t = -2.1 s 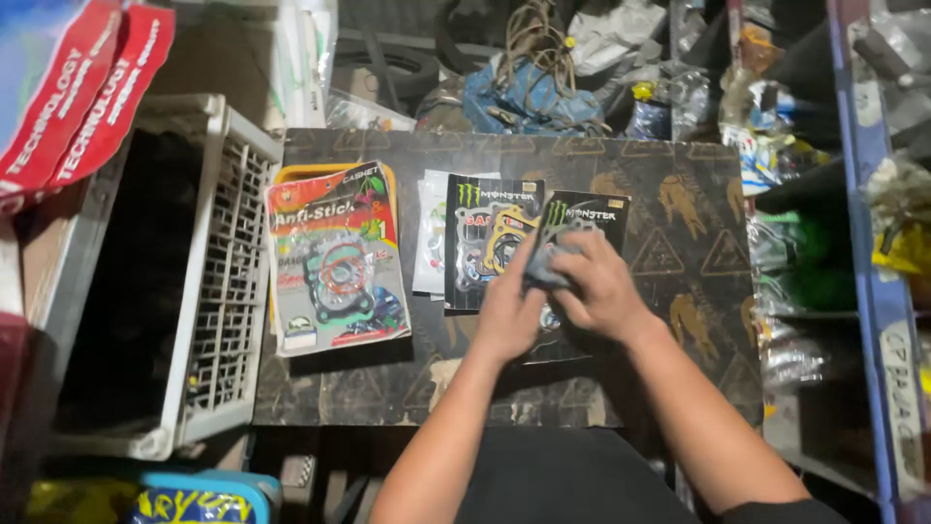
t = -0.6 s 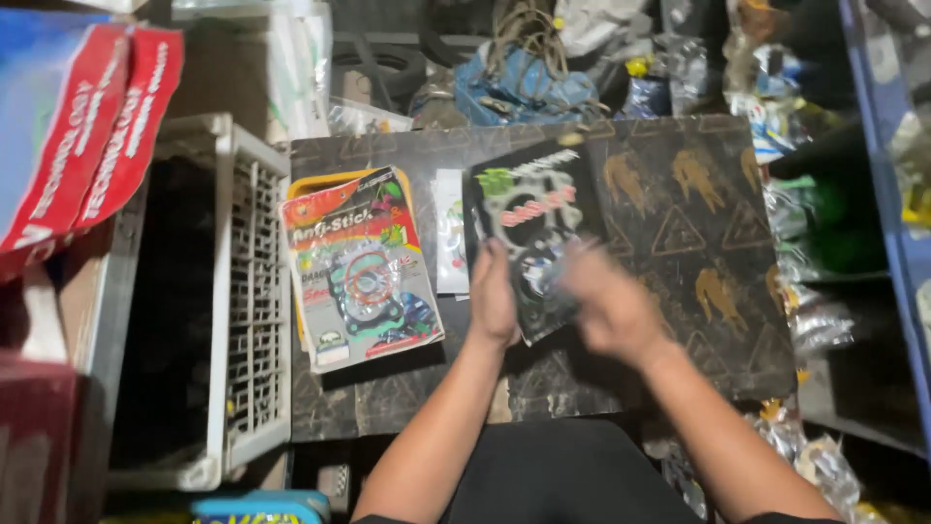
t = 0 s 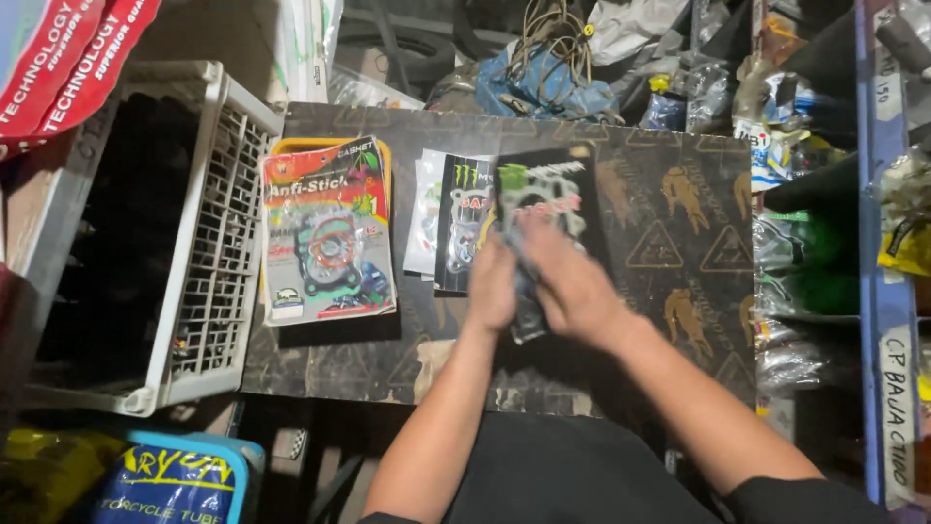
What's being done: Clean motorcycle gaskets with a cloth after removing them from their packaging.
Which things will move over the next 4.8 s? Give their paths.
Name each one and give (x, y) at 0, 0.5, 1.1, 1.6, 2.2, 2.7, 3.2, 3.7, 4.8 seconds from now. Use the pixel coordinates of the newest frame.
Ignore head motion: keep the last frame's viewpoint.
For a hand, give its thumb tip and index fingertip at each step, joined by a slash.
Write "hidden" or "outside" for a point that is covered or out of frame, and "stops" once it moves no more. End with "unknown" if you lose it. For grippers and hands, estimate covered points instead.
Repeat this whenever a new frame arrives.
blue-grey cloth: (524, 250) (526, 232) (487, 252) (563, 269) (592, 242) (495, 303) (544, 267) (559, 204) (496, 258)
black Monster gasket pack: (550, 233) (540, 255) (532, 238) (564, 271) (513, 228) (520, 221) (592, 276) (562, 284) (541, 233)
left hand: (513, 242)/(525, 234) (479, 238)/(504, 244) (471, 225)/(493, 227) (508, 256)/(537, 268) (485, 239)/(478, 219) (491, 242)/(507, 227) (561, 301)/(566, 289) (548, 295)/(559, 277) (478, 232)/(504, 234)
right hand: (533, 273)/(516, 236) (551, 244)/(529, 225) (482, 276)/(484, 237) (568, 290)/(556, 258) (574, 258)/(590, 226) (486, 308)/(481, 277) (555, 291)/(534, 253) (579, 221)/(558, 200) (526, 332)/(490, 272)

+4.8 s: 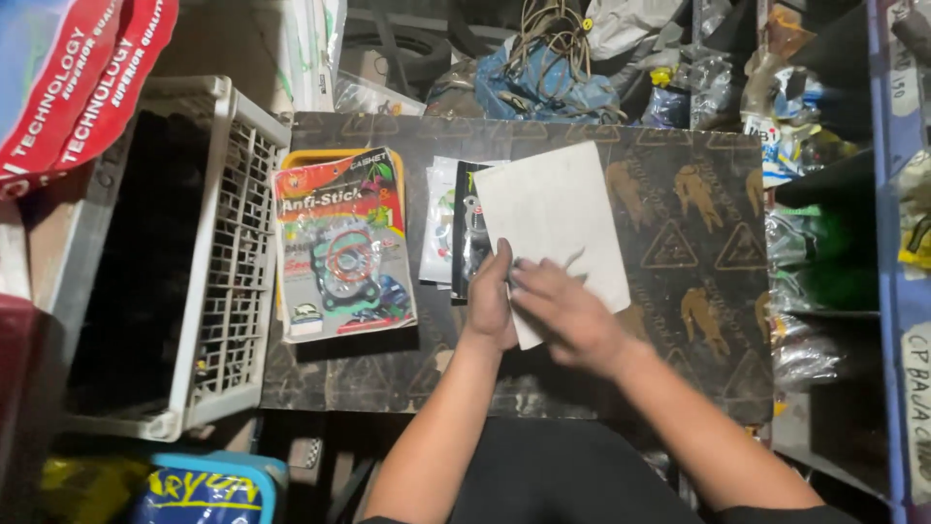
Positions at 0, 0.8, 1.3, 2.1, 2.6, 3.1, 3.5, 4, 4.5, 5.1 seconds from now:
blue-grey cloth: (518, 277) (545, 256) (508, 250) (646, 253) (542, 248) (424, 223) (527, 244) (536, 262) (554, 257) (574, 250)
black Monster gasket pack: (554, 240) (527, 233) (524, 228) (598, 244) (480, 190) (337, 229) stops
yellow gasket: (524, 233) (524, 233) (524, 233) (524, 233) (524, 233) (524, 233) (524, 233) (524, 233) (519, 235) (534, 262)
left hand: (495, 246)/(521, 247) (475, 229)/(525, 227) (447, 225)/(502, 219) (609, 247)/(614, 249) (507, 291)/(491, 205) (437, 277)/(409, 222) (519, 263)/(493, 231) (521, 263)/(507, 240) (493, 250)/(504, 226) (512, 243)/(539, 214)
right hand: (553, 352)/(512, 290) (555, 291)/(544, 260) (510, 296)/(504, 255) (630, 274)/(643, 220) (521, 231)/(517, 197) (422, 225)/(420, 202) (522, 258)/(529, 231) (529, 286)/(533, 252) (551, 256)/(562, 236) (556, 256)/(565, 228)

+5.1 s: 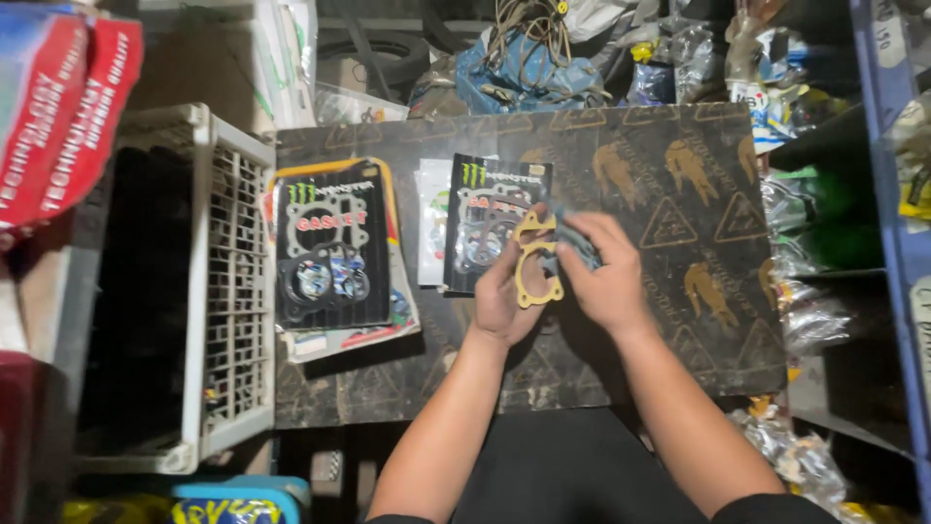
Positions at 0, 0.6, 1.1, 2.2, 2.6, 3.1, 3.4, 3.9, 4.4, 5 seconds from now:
blue-grey cloth: (576, 243) (634, 246) (557, 255) (647, 287) (612, 285) (522, 269) (549, 293) (637, 275) (571, 267) (559, 238)
yellow gasket: (537, 259) (586, 273) (532, 273) (589, 261) (555, 260) (507, 251) (507, 245) (599, 251) (526, 264) (537, 268)
left hand: (513, 244)/(536, 211) (575, 244)/(589, 210) (512, 243)/(533, 217) (548, 235)/(596, 210) (507, 239)/(561, 207) (450, 220)/(507, 196) (445, 215)/(502, 190) (598, 227)/(570, 208) (481, 233)/(537, 210) (498, 224)/(549, 211)
right hand: (559, 250)/(564, 222) (636, 243)/(636, 218) (553, 254)/(553, 228) (634, 289)/(631, 276) (601, 294)/(598, 281) (532, 282)/(523, 266) (543, 301)/(538, 291) (627, 260)/(628, 244) (568, 255)/(564, 243) (558, 228)/(556, 220)

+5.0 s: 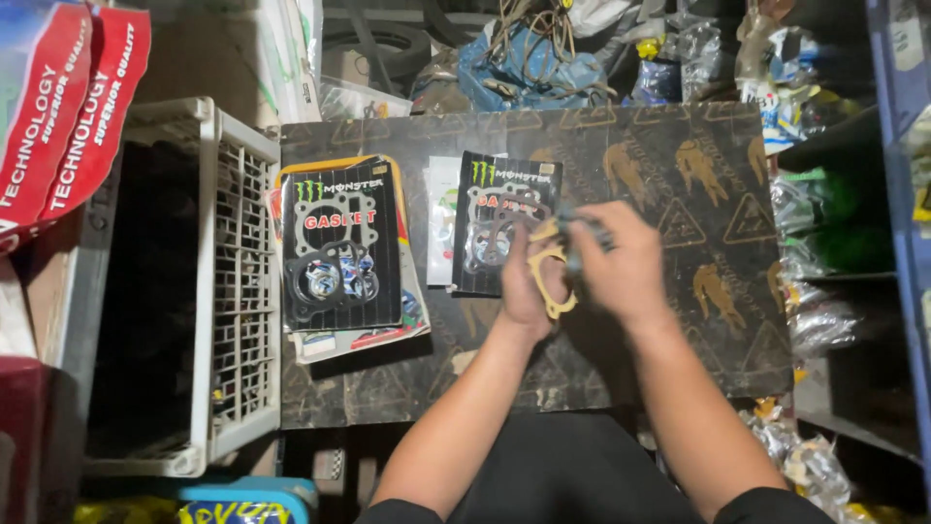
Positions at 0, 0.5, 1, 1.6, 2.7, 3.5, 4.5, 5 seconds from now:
blue-grey cloth: (577, 240) (599, 264) (547, 273) (570, 294) (622, 257) (579, 298) (596, 272) (464, 276)
yellow gasket: (550, 268) (563, 251) (528, 251) (539, 252) (559, 261) (533, 249) (540, 236) (420, 219)
left hand: (514, 225)/(565, 211) (528, 221)/(584, 194) (482, 217)/(534, 194) (496, 204)/(548, 187) (520, 230)/(556, 209) (487, 213)/(535, 194) (506, 197)/(532, 183) (384, 219)/(333, 191)
right hand: (576, 230)/(574, 222) (589, 267)/(585, 258) (530, 278)/(526, 269) (567, 277)/(558, 272) (630, 236)/(630, 221) (569, 285)/(568, 272) (585, 233)/(597, 203) (451, 244)/(450, 246)

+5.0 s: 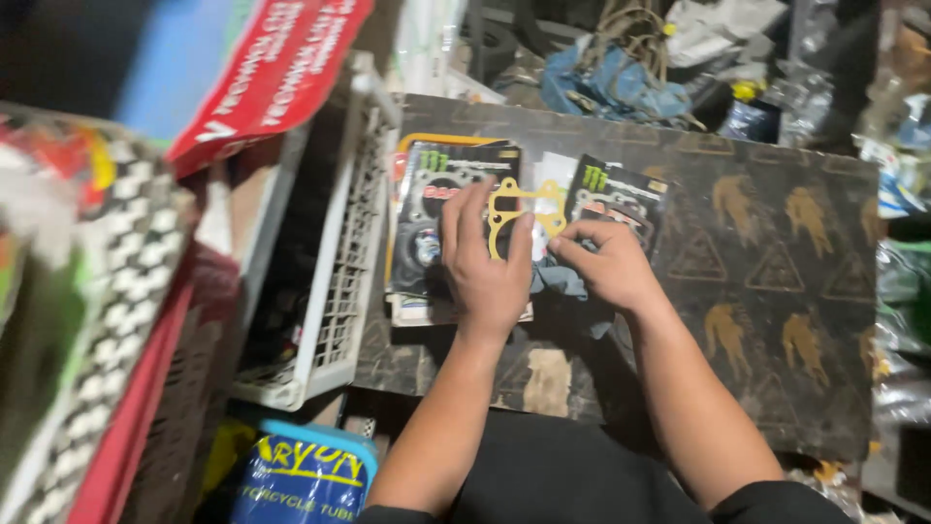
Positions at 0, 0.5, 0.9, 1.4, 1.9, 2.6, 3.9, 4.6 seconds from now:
blue-grey cloth: (564, 284) (629, 303) (658, 335) (674, 300) (702, 297) (754, 286) (685, 305) (791, 264)
yellow gasket: (525, 218) (473, 218) stops
dark metal gasket: (611, 226) (611, 226) (611, 226) (635, 265) (631, 270) (699, 298) (706, 276) (697, 273)
left hand: (530, 213)/(493, 175) (630, 257)/(614, 223) (639, 276)/(614, 245) (626, 259)/(627, 240) (616, 239)/(640, 206) (700, 244)/(749, 235) (685, 243)/(726, 266) (692, 242)/(705, 218)
right hand: (560, 250)/(556, 252) (614, 257)/(612, 255) (644, 300)/(651, 271) (681, 256)/(690, 238) (706, 254)/(712, 239) (758, 288)/(762, 278) (682, 311)/(682, 301) (811, 246)/(809, 238)

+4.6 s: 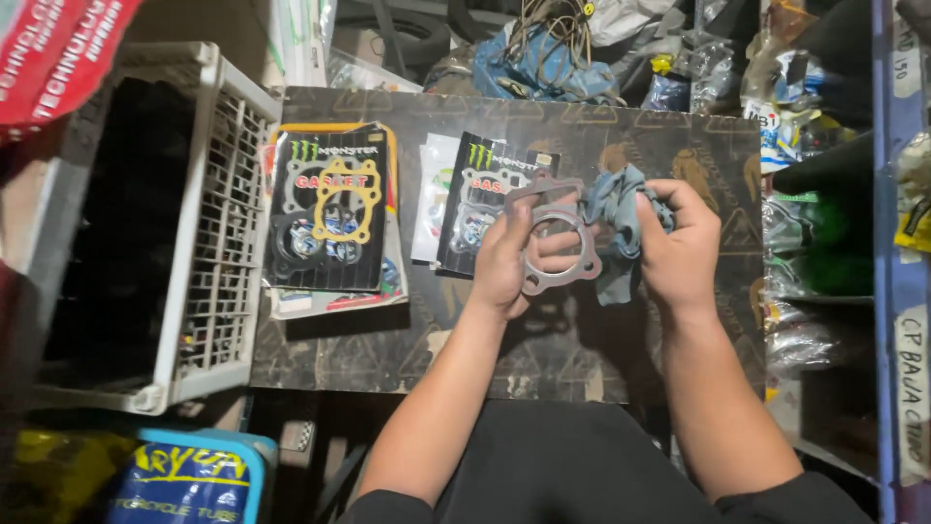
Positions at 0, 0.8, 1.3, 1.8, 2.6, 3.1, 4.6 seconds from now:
blue-grey cloth: (620, 218) (448, 213) (572, 239) (595, 247) (564, 217) (621, 229) (504, 228)
dark metal gasket: (554, 237) (474, 213) (535, 235) (565, 218) (509, 238) (583, 222) (498, 237)
left hand: (523, 204)/(545, 181) (439, 193)/(482, 185) (477, 191)/(530, 172) (522, 191)/(562, 165) (465, 174)/(522, 170) (574, 207)/(557, 180) (469, 199)/(506, 208)
right hand: (634, 199)/(631, 192) (446, 229)/(443, 220) (591, 232)/(589, 221) (565, 263)/(562, 237) (552, 217)/(555, 197) (602, 226)/(610, 211) (486, 235)/(490, 213)

